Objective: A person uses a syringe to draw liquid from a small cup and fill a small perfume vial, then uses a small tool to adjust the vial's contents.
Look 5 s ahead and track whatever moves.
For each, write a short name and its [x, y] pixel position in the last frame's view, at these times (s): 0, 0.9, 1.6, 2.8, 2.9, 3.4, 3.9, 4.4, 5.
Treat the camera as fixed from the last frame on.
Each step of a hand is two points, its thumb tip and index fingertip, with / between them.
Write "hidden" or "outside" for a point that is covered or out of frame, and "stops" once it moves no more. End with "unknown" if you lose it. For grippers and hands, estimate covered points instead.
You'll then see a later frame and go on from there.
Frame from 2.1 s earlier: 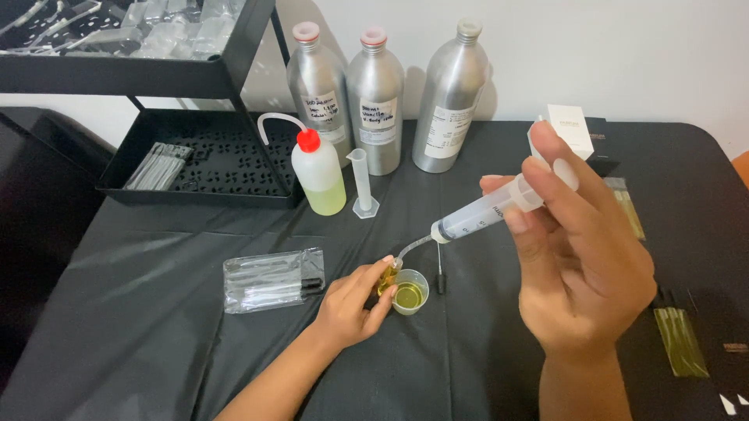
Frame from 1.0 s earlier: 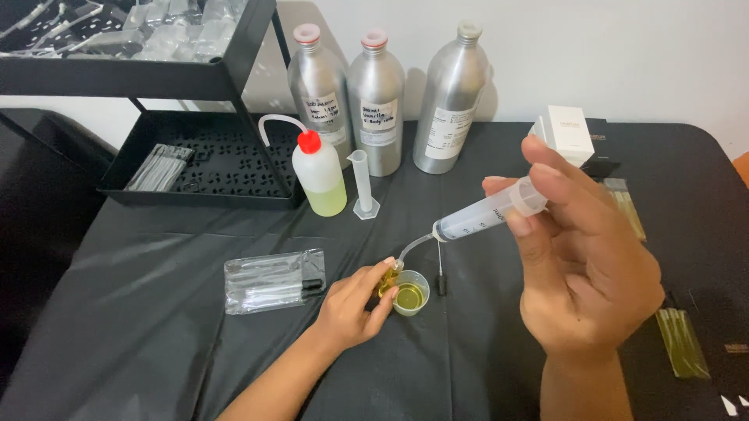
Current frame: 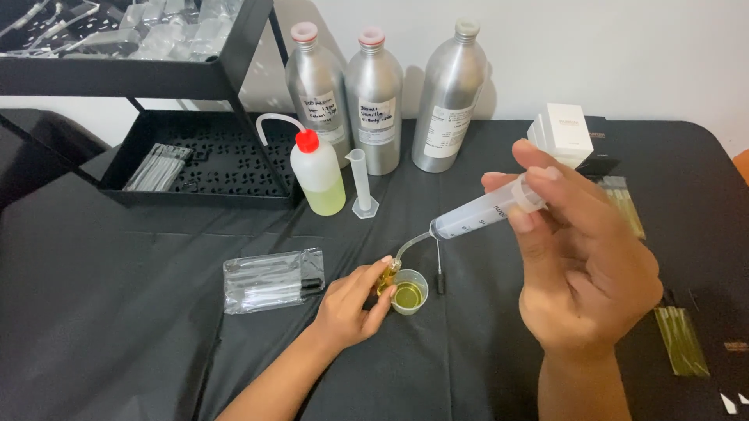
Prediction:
plastic syringe with tube: [485, 209] [488, 210] [480, 211] [478, 214] [478, 213] [467, 223] [433, 219] [398, 204] [400, 202]
right hand: [524, 208]/[534, 178] [526, 208]/[535, 176] [515, 212]/[532, 183] [513, 212]/[523, 179] [511, 213]/[527, 176] [501, 225]/[498, 186] [465, 213]/[448, 169] [424, 190]/[416, 136] [428, 184]/[418, 138]

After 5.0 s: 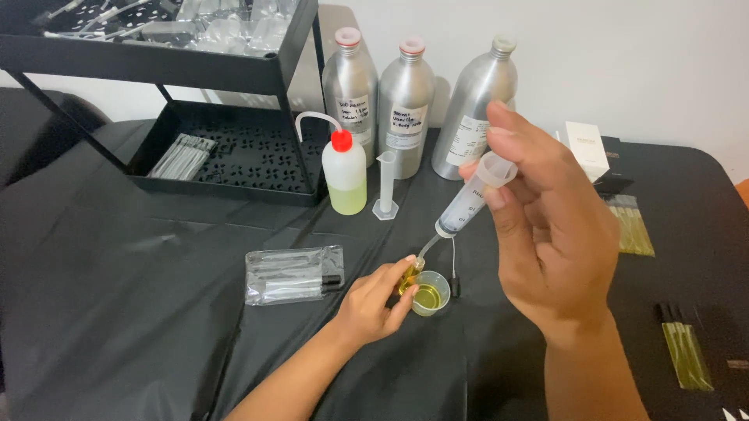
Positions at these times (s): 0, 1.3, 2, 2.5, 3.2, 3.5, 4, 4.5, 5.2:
plastic syringe with tube: [469, 200] [512, 246] [499, 246] [457, 258] [434, 263] [435, 264] [440, 261] [439, 264] [435, 258]
glass vial of yellow perfume: [410, 276] [401, 263] [402, 262] [399, 261] stops
left hand: [414, 288]/[410, 259] [406, 277]/[400, 250] [405, 276]/[401, 249] [404, 276]/[400, 248] stops
right hand: [499, 185]/[494, 143] [534, 237]/[551, 199] [510, 246]/[529, 206] [472, 254]/[452, 232] [459, 257]/[451, 244] [462, 256]/[456, 226] [467, 254]/[464, 233] [468, 247]/[450, 235] [464, 247]/[468, 210]

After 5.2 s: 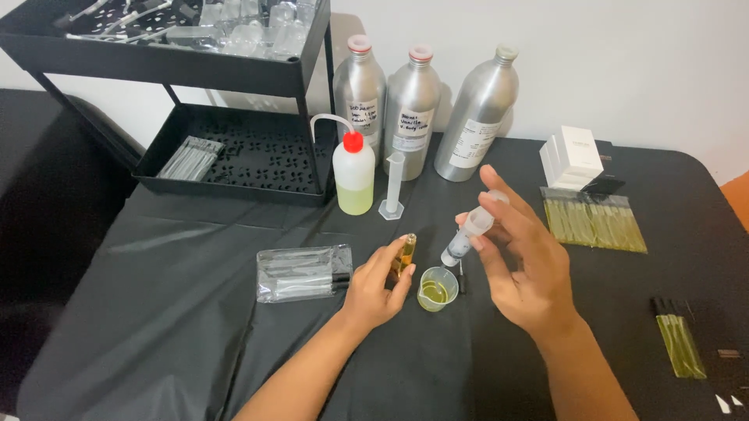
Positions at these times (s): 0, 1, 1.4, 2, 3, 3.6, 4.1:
plastic syringe with tube: [466, 239] [466, 238] [466, 239] [506, 199] [477, 206] stops
black spray cap with dip tube: [462, 282] [462, 282] [462, 282] [462, 282] [462, 282] [464, 280] [492, 256]
right hand: [478, 238]/[485, 202] [478, 229]/[474, 217] [479, 232]/[479, 211] [528, 177]/[556, 143] [471, 213]/[490, 177] [460, 277]/[473, 278] [485, 258]/[485, 250]

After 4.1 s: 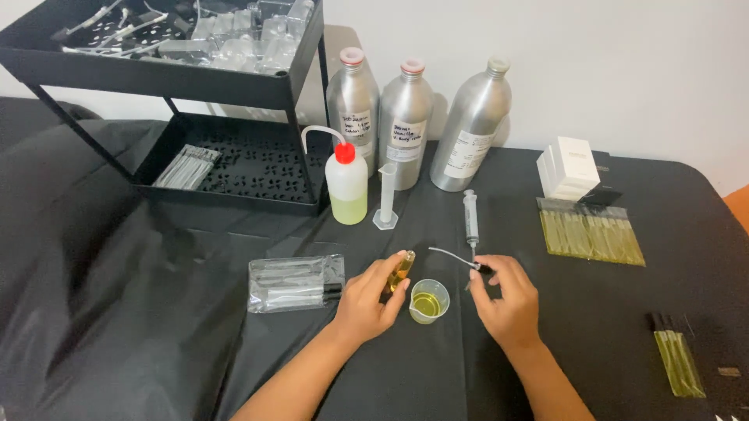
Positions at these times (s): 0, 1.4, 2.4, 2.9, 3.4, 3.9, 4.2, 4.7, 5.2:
glass vial of yellow perfume: [400, 271] [409, 278] [414, 278] [417, 281] [417, 286] [425, 305] [429, 309] [437, 310] [436, 308]
black spray cap with dip tube: [483, 269] [503, 264] [503, 270] [486, 279] [472, 287] [465, 299] [460, 300] [468, 301] [468, 301]
left hand: [405, 280]/[405, 256] [415, 282]/[419, 260] [413, 284]/[419, 263] [416, 287]/[425, 268] [419, 296]/[428, 274] [425, 309]/[437, 291] [428, 315]/[437, 296] [433, 318]/[442, 299] [432, 318]/[442, 299]
right hand: [479, 270]/[478, 262] [496, 268]/[499, 260] [494, 274]/[498, 267] [479, 287]/[477, 278] [467, 301]/[464, 292] [465, 310]/[468, 297] [460, 313]/[471, 309] [459, 316]/[467, 298] [463, 313]/[464, 293]

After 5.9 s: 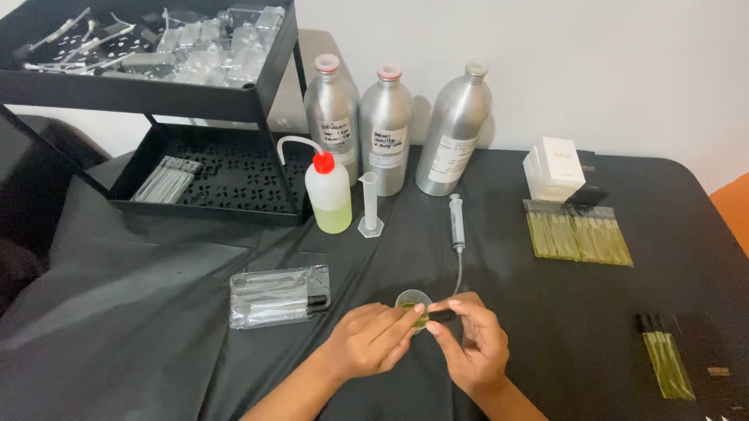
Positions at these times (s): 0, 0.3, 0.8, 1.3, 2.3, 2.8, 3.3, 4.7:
glass vial of yellow perfume: [411, 313] [415, 318] [427, 313] [426, 309] [430, 310] [436, 314] [489, 282] hidden
black spray cap with dip tube: [440, 313] [445, 314] [460, 303] [463, 300] [468, 299] [466, 299] [531, 260] hidden
left hand: [409, 330]/[419, 308] [409, 324]/[420, 308] [409, 325]/[410, 306] [416, 323]/[410, 308] [420, 321]/[412, 306] [423, 329]/[413, 312] [403, 318]/[397, 285] [398, 312]/[394, 288]
right hand: [433, 325]/[450, 307] [436, 323]/[450, 307] [453, 314]/[468, 295] [455, 310]/[467, 289] [458, 303]/[468, 286] [456, 309]/[454, 271] [514, 257]/[506, 261] [636, 343]/[654, 346]

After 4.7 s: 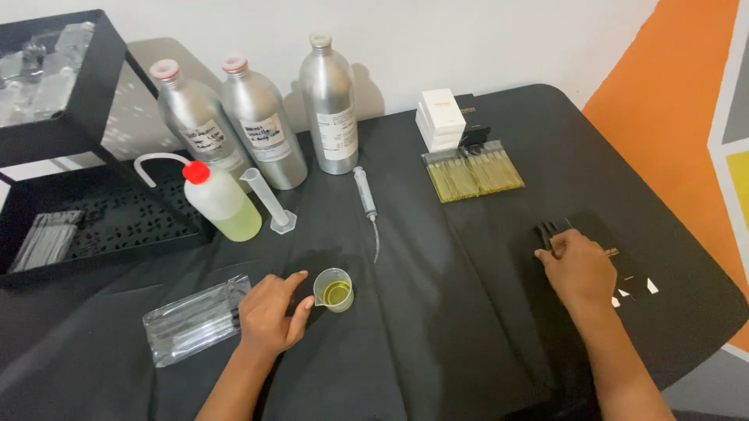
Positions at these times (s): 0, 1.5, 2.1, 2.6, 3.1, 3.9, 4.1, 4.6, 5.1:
empty glass vial with black cap: [208, 329] [208, 329] [209, 323] [209, 318] [216, 284] [253, 276] [267, 276] [271, 274] [307, 300]
clear plastic vial sleeves: [197, 320] [197, 320] [197, 320] [192, 315] [185, 304] stops
left hand: [310, 297]/[304, 276] [309, 294]/[304, 274] [267, 275]/[262, 273] [242, 314]/[238, 306] [243, 273]/[238, 265] [273, 269]/[272, 252] [282, 270]/[283, 247] [292, 269]/[298, 243] [322, 294]/[328, 293]
right hand: [540, 253]/[555, 251] [527, 240]/[555, 221] [390, 251]/[394, 226] [389, 253]/[388, 235] [389, 251]/[387, 236] [387, 254]/[386, 239] [388, 255]/[385, 239] [380, 254]/[378, 236] [365, 304]/[359, 266]

